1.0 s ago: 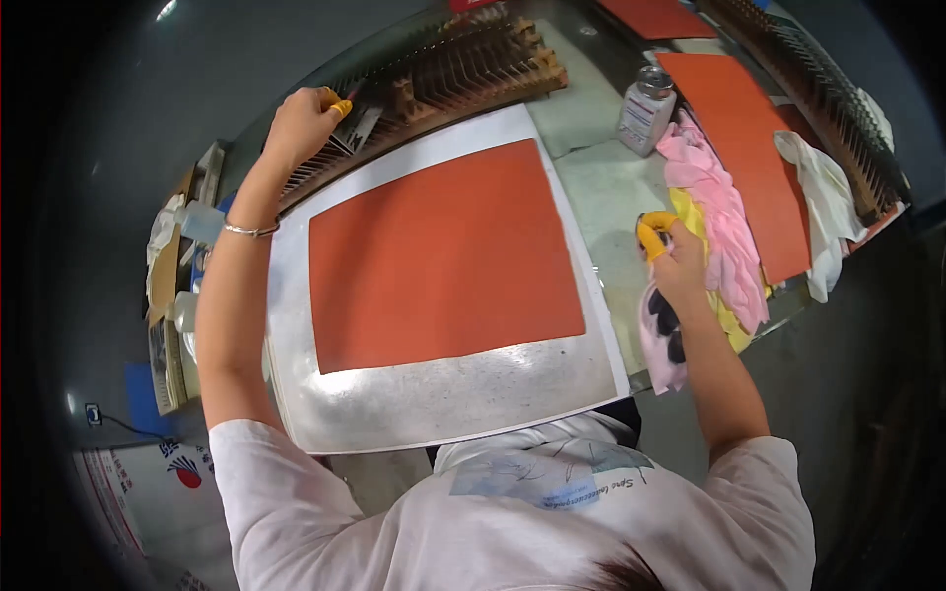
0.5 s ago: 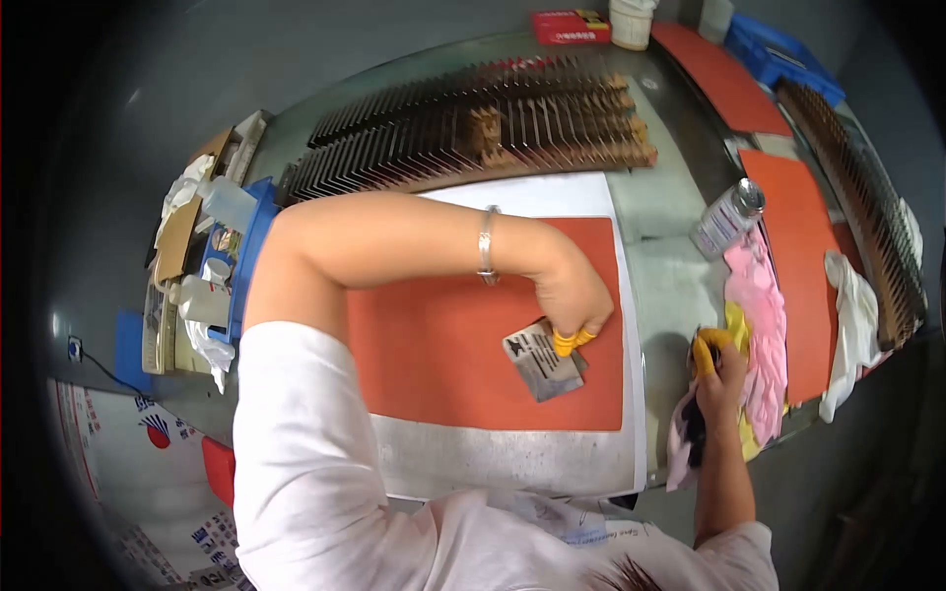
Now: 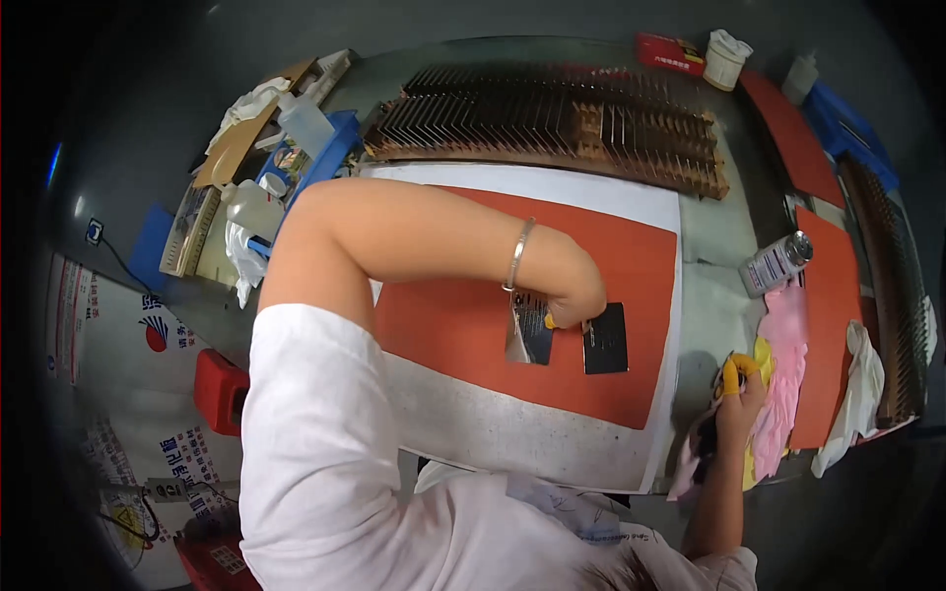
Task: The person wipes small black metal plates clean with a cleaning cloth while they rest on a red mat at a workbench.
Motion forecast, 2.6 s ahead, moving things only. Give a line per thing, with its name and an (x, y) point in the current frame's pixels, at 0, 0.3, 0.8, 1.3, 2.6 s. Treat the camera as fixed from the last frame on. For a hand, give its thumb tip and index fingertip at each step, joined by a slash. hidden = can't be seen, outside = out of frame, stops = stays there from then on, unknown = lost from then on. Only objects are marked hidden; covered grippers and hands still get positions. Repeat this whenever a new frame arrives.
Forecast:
left hand: (548, 314)/(551, 308) (563, 146)/(560, 134) (578, 127)/(562, 117) (567, 103)/(556, 102) (448, 292)/(454, 289)
right hand: (729, 364)/(728, 360) (727, 366)/(727, 361) (730, 363)/(730, 356) (731, 362)/(732, 354) (747, 370)/(747, 362)

